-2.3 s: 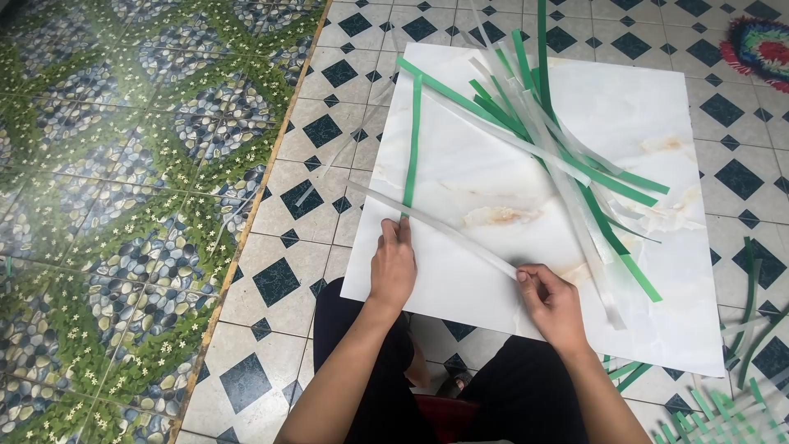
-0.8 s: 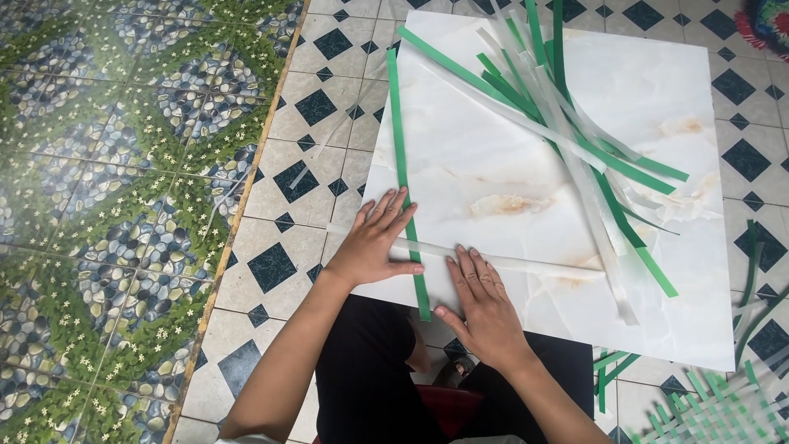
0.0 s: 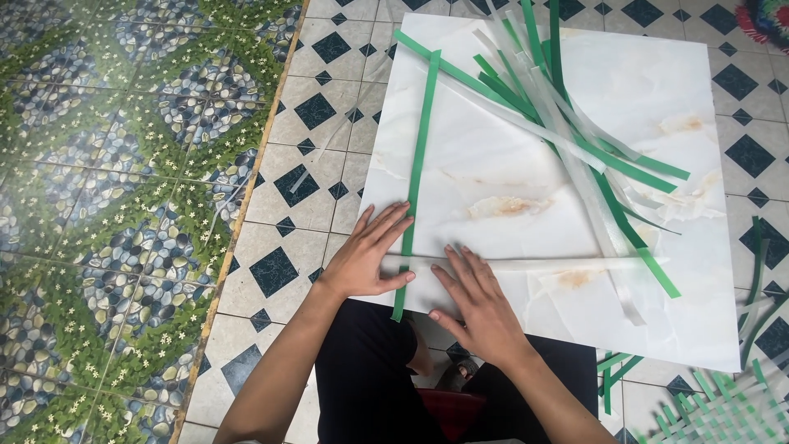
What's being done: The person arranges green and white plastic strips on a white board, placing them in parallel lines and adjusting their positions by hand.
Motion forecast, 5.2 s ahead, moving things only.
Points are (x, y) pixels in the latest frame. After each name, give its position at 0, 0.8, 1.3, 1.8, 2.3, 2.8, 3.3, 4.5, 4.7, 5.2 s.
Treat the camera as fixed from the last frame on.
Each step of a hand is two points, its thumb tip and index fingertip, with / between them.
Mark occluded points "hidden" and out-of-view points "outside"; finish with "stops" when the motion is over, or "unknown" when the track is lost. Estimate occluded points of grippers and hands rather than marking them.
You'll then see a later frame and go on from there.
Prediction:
green plastic strip: (415, 185) (394, 167) (402, 164) (401, 168) (401, 169) (400, 169) (403, 167) (401, 165) (401, 162) (400, 158)
translucent white plastic strip: (518, 266) (521, 280) (521, 288) (526, 284) (525, 283) (524, 284) (525, 287) (519, 277) stops
light green plastic strip: (619, 215) (619, 215) (619, 215) (619, 215) (619, 215) (619, 215) (619, 215) (634, 204) stops
pile of green and white plastic strips: (561, 126) (561, 126) (561, 126) (561, 126) (561, 126) (561, 126) (561, 126) (580, 117) (573, 116) (569, 108)
left hand: (415, 274)/(415, 218) (407, 282)/(398, 224) (402, 285)/(402, 237) (386, 259)/(403, 239) (383, 263)/(405, 234) (386, 268)/(405, 231) (384, 266)/(407, 234) (388, 265)/(407, 232) (387, 264)/(407, 232) (385, 259)/(404, 225)
right hand: (428, 313)/(432, 267) (423, 325)/(436, 272) (408, 330)/(425, 277) (410, 323)/(425, 275) (411, 323)/(423, 276) (411, 323)/(424, 276) (413, 323)/(425, 276) (591, 216)/(614, 189) (585, 183)/(597, 165) (490, 147)/(514, 120)

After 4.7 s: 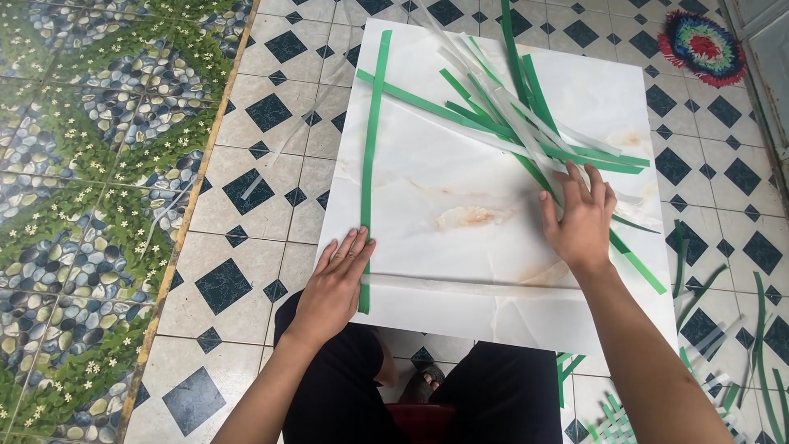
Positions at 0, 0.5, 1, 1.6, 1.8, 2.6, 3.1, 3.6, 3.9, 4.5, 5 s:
green plastic strip: (542, 148) (542, 148) (547, 134) (638, 164) (704, 138) (408, 187) (614, 160) (743, 170) (681, 362) hidden hidden
left hand: (354, 278)/(375, 244) (352, 273)/(372, 237) (353, 268)/(375, 233) (351, 272)/(373, 238) (349, 275)/(368, 241) (349, 278)/(368, 245) (353, 273)/(369, 239) (351, 269)/(371, 235) (351, 269)/(375, 233) (354, 271)/(377, 235) (350, 262)/(369, 226)
right hand: (545, 193)/(554, 176) (455, 156)/(476, 130) (580, 157)/(580, 139) (657, 173)/(661, 175) (732, 190)/(737, 193) (415, 217)/(403, 221) (631, 190)/(630, 188) (758, 209)/(731, 240) (690, 403)/(679, 406) (616, 141)/(613, 138) (433, 100)/(440, 94)

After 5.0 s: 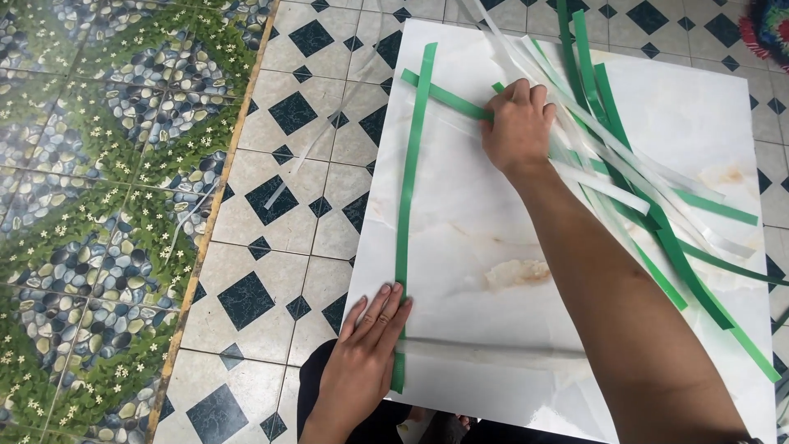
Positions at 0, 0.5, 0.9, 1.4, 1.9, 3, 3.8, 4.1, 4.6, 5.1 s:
green plastic strip: (404, 215) (401, 209) (400, 210) (399, 220) (399, 238) (402, 231) (402, 237) (406, 237) (405, 238) (416, 233)
translucent white plastic strip: (542, 359) (542, 359) (542, 359) (542, 359) (542, 359) (542, 359) (542, 359) (542, 359) (552, 348) (563, 360)
long green plastic strip: (567, 154) (540, 82) (559, 69) (567, 13) (554, 282) (453, 271) (455, 261) (449, 260) (435, 235) (426, 229)
left hand: (386, 340)/(410, 299) (379, 338)/(405, 297) (377, 338)/(403, 296) (381, 342)/(403, 300) (386, 355)/(409, 319) (388, 353)/(411, 317) (389, 356)/(411, 319) (390, 356)/(415, 321) (419, 375)/(419, 324) (407, 361)/(422, 323)
right hand: (486, 123)/(494, 115) (498, 19)/(520, 20) (511, 25)/(526, 28) outside (530, 149)/(534, 148) (444, 261)/(469, 265) (462, 324)/(464, 300) (436, 434)/(439, 343) (425, 394)/(427, 313) (422, 379)/(422, 318)

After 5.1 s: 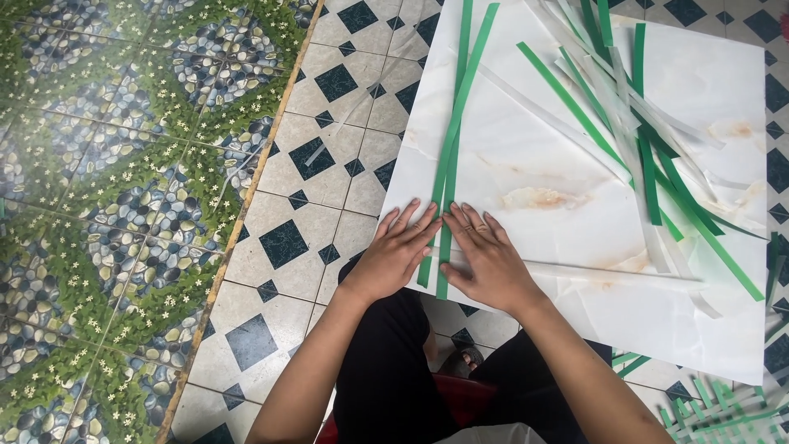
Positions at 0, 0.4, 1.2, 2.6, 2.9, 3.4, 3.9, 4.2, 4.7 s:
green plastic strip: (445, 142) (443, 139) (445, 135) (447, 133) (446, 132) (448, 130) (454, 128) (447, 131) (447, 131)
translucent white plastic strip: (565, 273) (570, 257) (570, 261) (573, 285) (572, 285) (572, 283) (569, 280) stops
left hand: (429, 250)/(444, 221) (439, 256)/(444, 216) (449, 272)/(447, 224) (439, 270)/(443, 227) (436, 270)/(442, 229) (439, 272)/(441, 227) (442, 274)/(446, 226) stops
right hand: (441, 268)/(444, 218) (443, 255)/(444, 214) (443, 250)/(444, 218) (465, 265)/(454, 255) (441, 269)/(431, 251) (439, 268)/(425, 254) (445, 271)/(427, 250) (461, 259)/(458, 250) (461, 260)/(451, 256)

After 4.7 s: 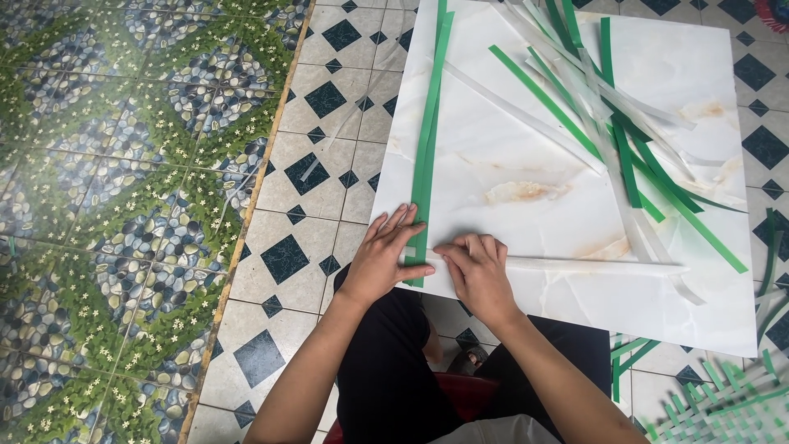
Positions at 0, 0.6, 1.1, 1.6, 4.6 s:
light green plastic strip: (668, 192) (668, 192) (668, 192) (667, 195) outside
right hand: (448, 258)/(438, 255) (447, 258)/(438, 256) (447, 257)/(439, 256) (706, 234)/(748, 222) outside

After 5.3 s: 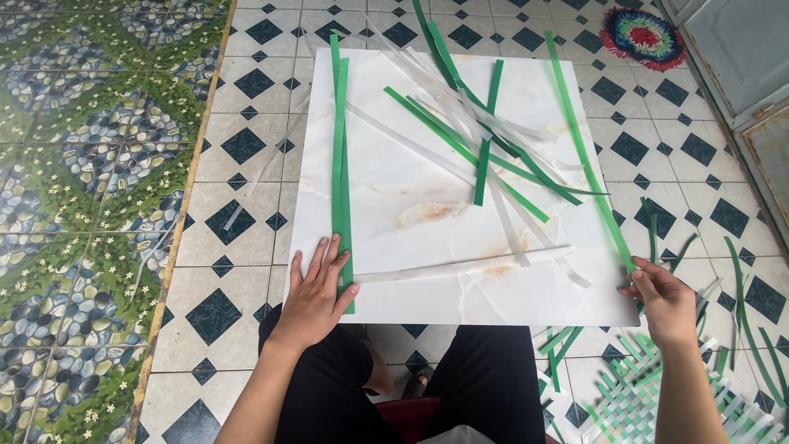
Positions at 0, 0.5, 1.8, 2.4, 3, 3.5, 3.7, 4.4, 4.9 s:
light green plastic strip: (582, 154) (536, 170) (503, 163) stops
green plastic strip: (487, 153) (487, 153) (487, 153) (491, 150) (439, 71) (457, 157) (426, 208) (368, 191) (350, 208)
right hand: (637, 274)/(633, 266) (613, 281)/(606, 268) (522, 88)/(531, 119) (435, 117)/(442, 114) (417, 11)/(437, 16) outside/(467, 18) (400, 95)/(424, 119) (358, 226)/(366, 210) (354, 308)/(352, 258)

